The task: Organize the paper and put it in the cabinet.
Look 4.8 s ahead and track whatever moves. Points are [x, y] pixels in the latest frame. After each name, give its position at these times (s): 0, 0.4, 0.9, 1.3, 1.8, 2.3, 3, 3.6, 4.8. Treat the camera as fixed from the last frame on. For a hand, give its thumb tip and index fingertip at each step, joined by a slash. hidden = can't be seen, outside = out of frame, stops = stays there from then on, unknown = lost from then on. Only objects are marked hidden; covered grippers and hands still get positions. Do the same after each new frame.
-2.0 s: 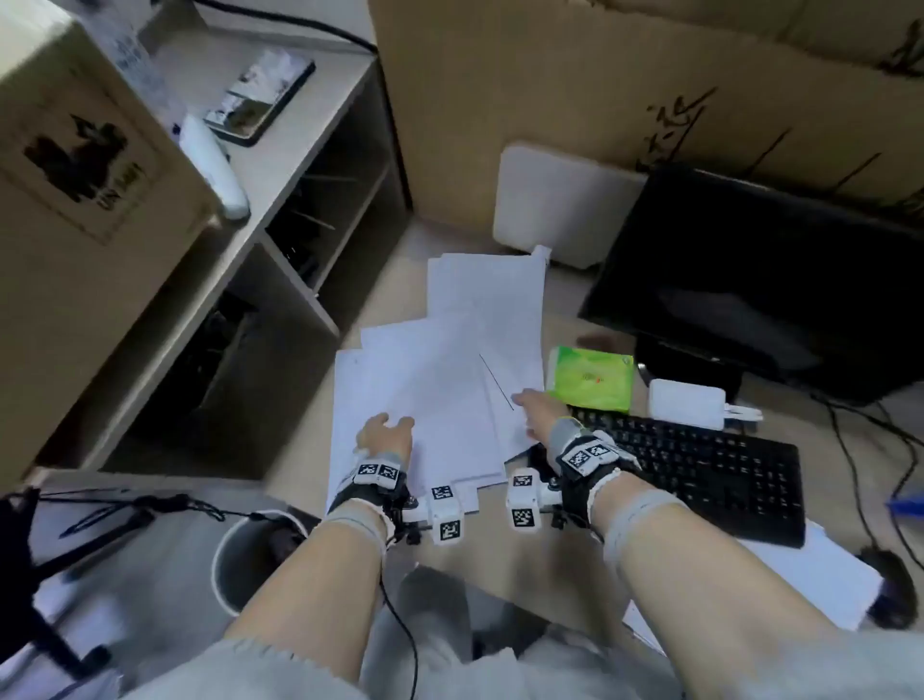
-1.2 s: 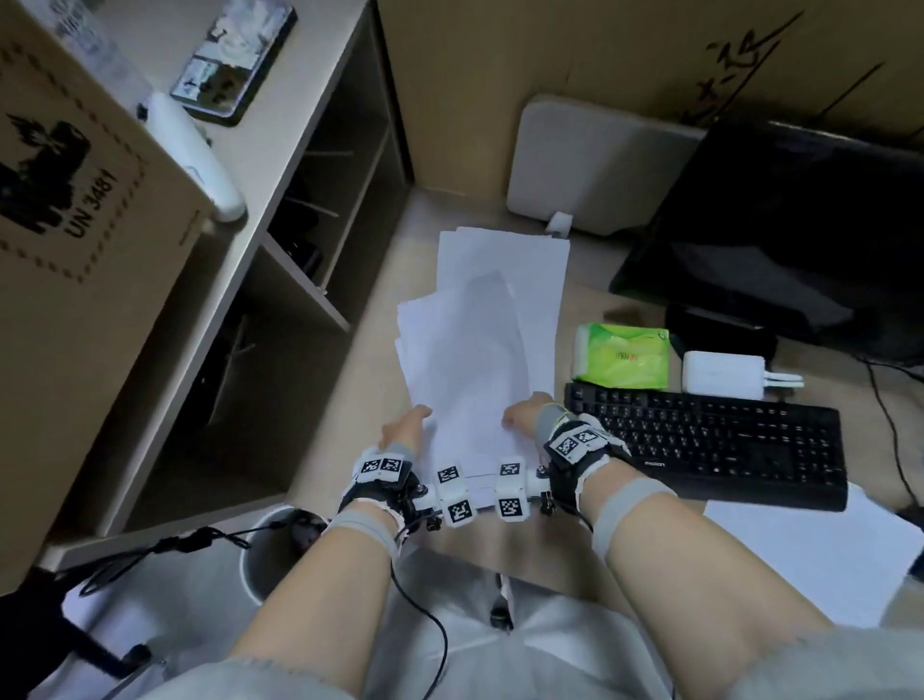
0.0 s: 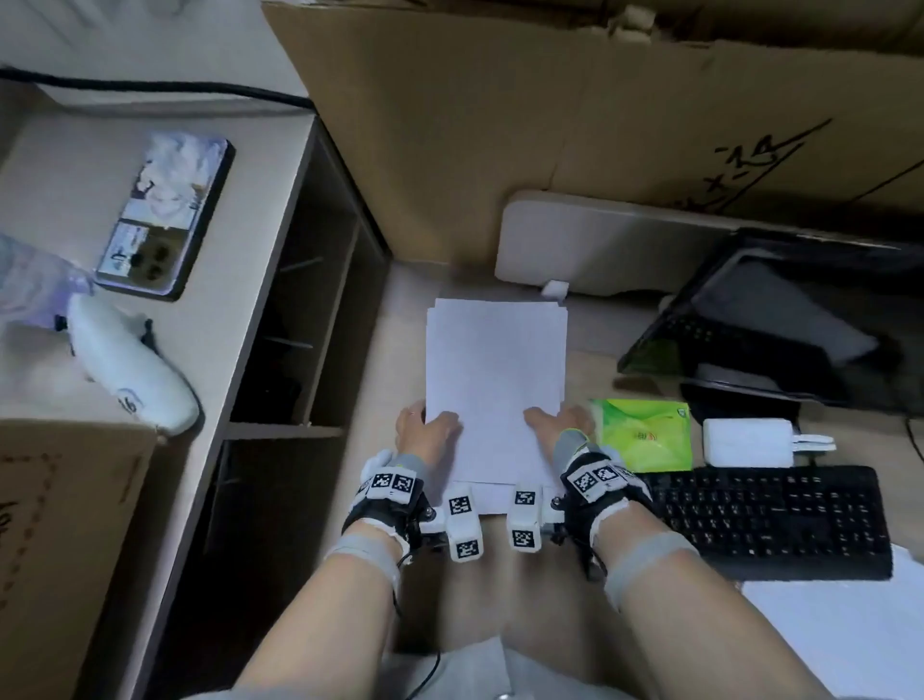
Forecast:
stack of white paper: [495, 393] [493, 415] [501, 326] [513, 410] [535, 339] [509, 433] [661, 482] [816, 574] [877, 594]
loose pile of white paper: [845, 632] [845, 632] [845, 632] [845, 632] [845, 632] [845, 632] [845, 632] [845, 632] [870, 634]
left hand: [463, 413]/[441, 411] [456, 435]/[451, 438] [446, 394]/[442, 378] [459, 440]/[441, 412] [441, 356]/[447, 345] [433, 441]/[449, 421] [618, 523]/[594, 515] [754, 577]/[728, 555] [842, 616]/[818, 610]
right hand: [522, 406]/[567, 406] [511, 438]/[527, 445] [552, 384]/[558, 375] [553, 439]/[570, 416] [580, 360]/[596, 343] [575, 435]/[556, 417] [715, 497]/[705, 481] outside/[895, 637] outside

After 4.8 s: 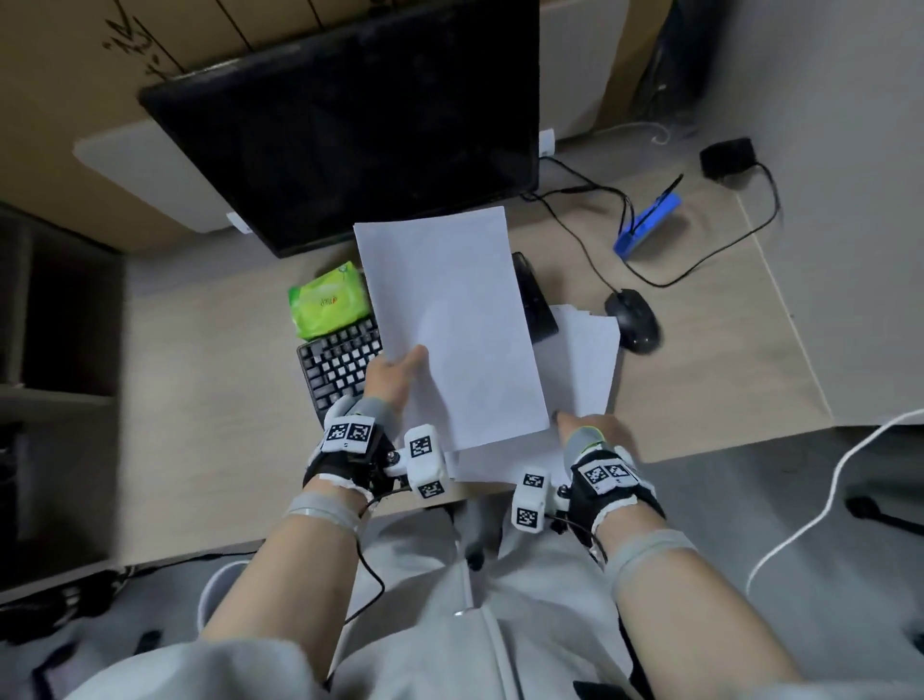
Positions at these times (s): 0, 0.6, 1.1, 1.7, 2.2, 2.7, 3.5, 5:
stack of white paper: [452, 326] [375, 321] [354, 279] [393, 338] [361, 400] [280, 334] [23, 302] [65, 328]
loose pile of white paper: [570, 382] [521, 394] [557, 366] [462, 324] hidden hidden hidden hidden
left hand: [423, 351]/[421, 358] [344, 345]/[345, 350] [333, 309]/[339, 311] [336, 357]/[340, 359] [327, 430]/[318, 419] [243, 401]/[239, 392] [13, 374]/[7, 365] outside
right hand: [556, 412]/[583, 430] [470, 438]/[501, 436] [534, 403]/[555, 408] [460, 368]/[476, 365] [408, 436]/[420, 431] [328, 354]/[348, 338] [82, 296]/[82, 289] [135, 325]/[125, 304]

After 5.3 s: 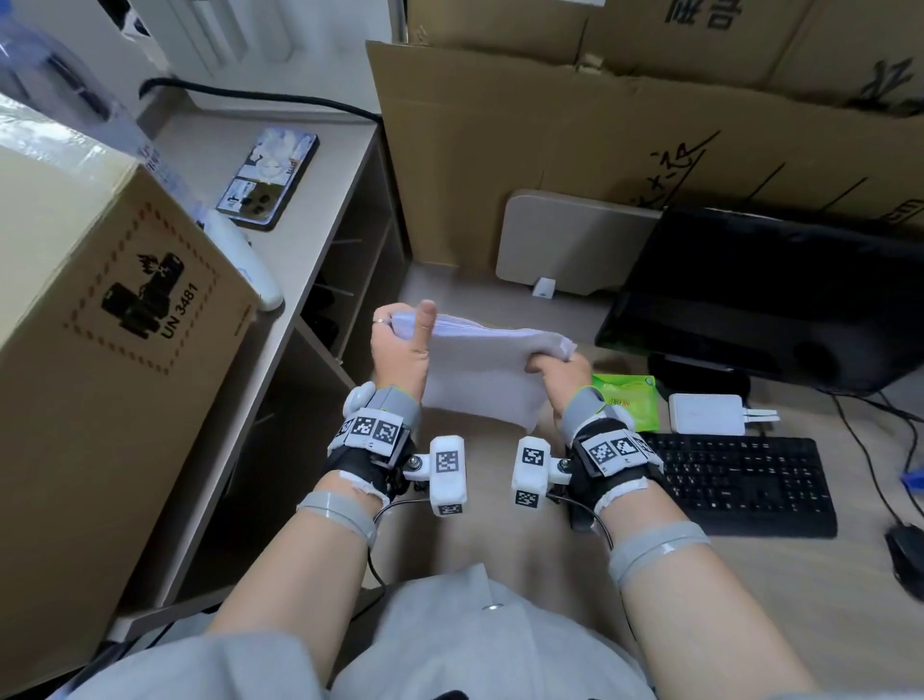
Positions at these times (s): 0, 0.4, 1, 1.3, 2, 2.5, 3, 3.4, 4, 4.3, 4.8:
stack of white paper: [482, 367] [495, 373] [503, 321] [495, 369] [491, 374] [483, 394] [490, 389] [522, 424] [488, 375] [452, 380] [414, 303]
left hand: [432, 301]/[416, 316] [466, 353]/[435, 336] [446, 294]/[442, 295] [462, 369]/[439, 351] [447, 375]/[441, 364] [440, 380]/[430, 367] [445, 372]/[431, 362] [470, 396]/[453, 393] [446, 402]/[428, 407] [401, 405]/[401, 397] [370, 391]/[370, 396]
right hand: [526, 367]/[529, 356] [542, 365]/[553, 357] [538, 345]/[542, 334] [529, 376]/[545, 364] [522, 377]/[531, 379] [576, 333]/[546, 361] [547, 356]/[526, 375] [544, 393]/[542, 394] [531, 371]/[522, 374] [497, 402]/[489, 398] [457, 336]/[449, 334]

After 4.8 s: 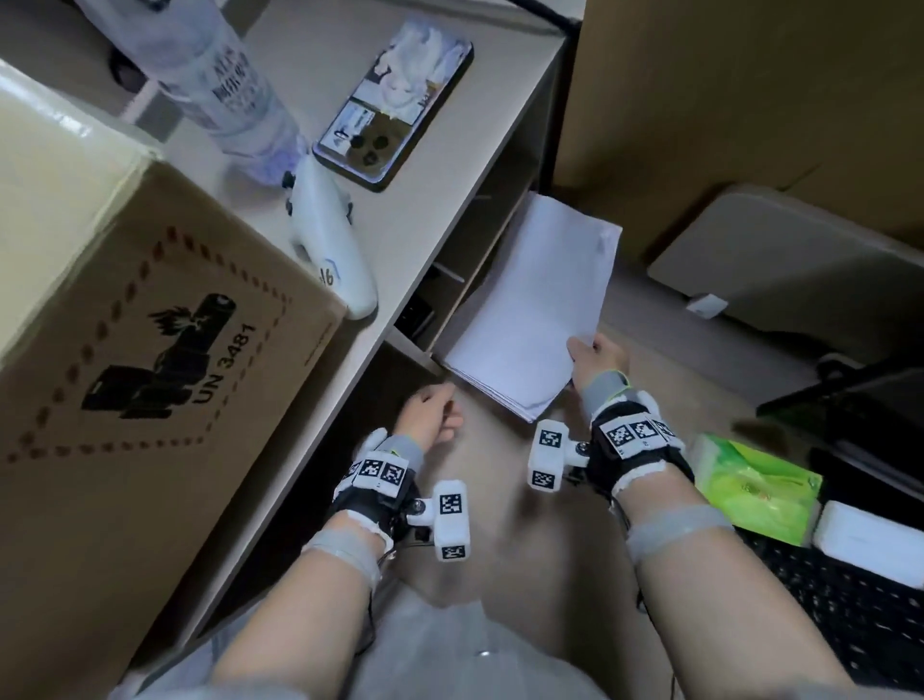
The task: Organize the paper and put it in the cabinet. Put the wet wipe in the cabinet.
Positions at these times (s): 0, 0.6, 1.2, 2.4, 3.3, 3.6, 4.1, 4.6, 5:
stack of white paper: [534, 303] [497, 282] hidden [480, 288] stops
green wet wipe pack: [758, 491] [758, 491] [758, 491] [666, 463] [402, 417] [375, 398] stops
left hand: [453, 387]/[452, 397] [445, 390]/[443, 379] [439, 385]/[433, 377] [683, 475]/[630, 437] [378, 492]/[379, 497] [397, 476]/[368, 465] [435, 447]/[405, 437] [426, 464]/[394, 452] [617, 517]/[611, 491]
right hand: [573, 348]/[564, 342] [481, 285]/[498, 290] [480, 299]/[482, 297] [681, 457]/[693, 453] [414, 417]/[460, 399] [429, 431]/[436, 409] [445, 416]/[448, 398] [456, 433]/[458, 413] [688, 500]/[682, 477]

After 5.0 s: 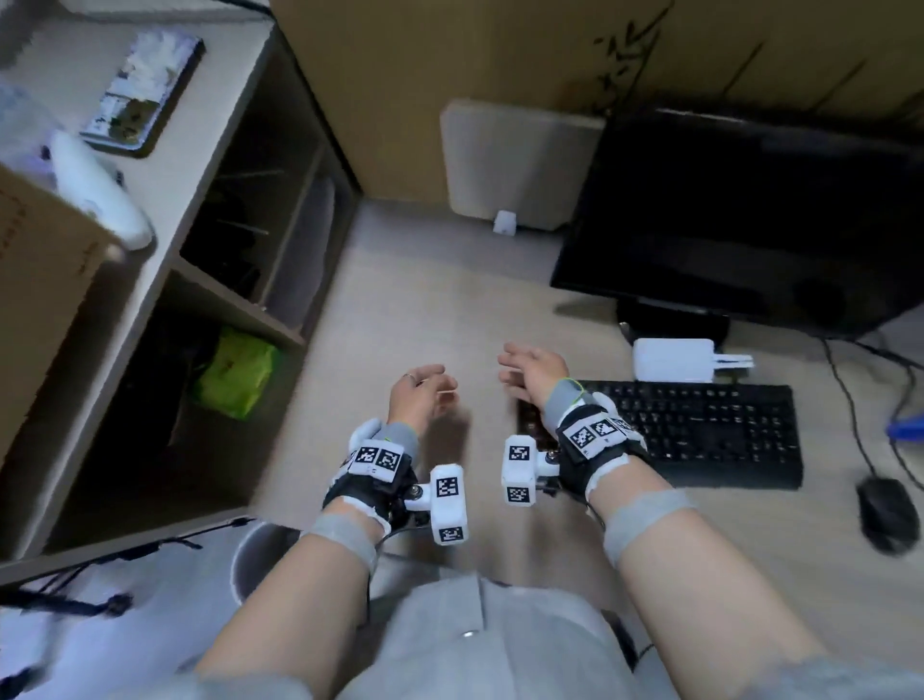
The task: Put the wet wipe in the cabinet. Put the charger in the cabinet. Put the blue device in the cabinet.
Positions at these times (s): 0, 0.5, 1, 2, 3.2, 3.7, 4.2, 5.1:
white charger: [674, 359] [653, 368] [621, 356] [404, 378] [223, 453] stops
left hand: [451, 388]/[446, 372] [603, 352]/[601, 346] [642, 376]/[605, 328] [383, 388]/[385, 398] [234, 509]/[244, 507] [234, 509]/[244, 507] [351, 450]/[360, 446] [682, 428]/[689, 434]
right hand: [506, 359]/[504, 348] [707, 357]/[736, 357] [702, 329]/[708, 323] [476, 392]/[486, 404] [250, 481]/[249, 459] [247, 478]/[259, 457] [420, 430]/[417, 413] [803, 502]/[790, 486]

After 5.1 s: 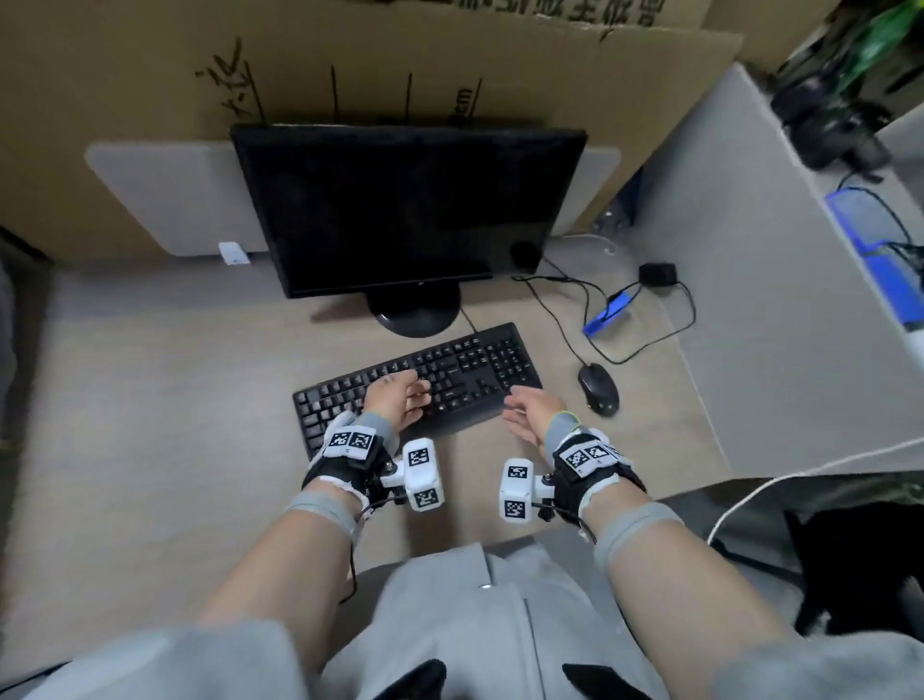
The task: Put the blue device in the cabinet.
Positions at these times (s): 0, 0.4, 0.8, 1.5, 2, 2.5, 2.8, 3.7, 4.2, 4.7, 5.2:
flat blue device: [608, 313] [608, 313] [620, 297] [521, 344] [459, 374] [498, 387] [518, 386] [462, 366] [480, 357] [439, 348] [382, 384]
short black cable: [618, 296] [618, 296] [625, 278] [554, 322] [498, 367] [551, 298] [562, 294] [513, 296] [544, 262] [490, 346] [407, 332]
left hand: [415, 378]/[416, 379] [488, 338]/[490, 338] [524, 334]/[522, 338] [539, 315]/[524, 322] [470, 327]/[448, 347] [485, 358]/[506, 344] [511, 353]/[528, 345] [449, 336]/[467, 326] [464, 327]/[478, 315] [433, 325]/[415, 335] [378, 358]/[374, 369]
right hand: [515, 399]/[508, 392] [583, 330]/[606, 340] [591, 300]/[590, 306] [540, 300]/[538, 320] [491, 366]/[481, 350] [545, 269]/[529, 275] [554, 257]/[537, 269] [519, 282]/[511, 291] [554, 258]/[548, 256] [486, 323]/[485, 326] [411, 339]/[406, 323]

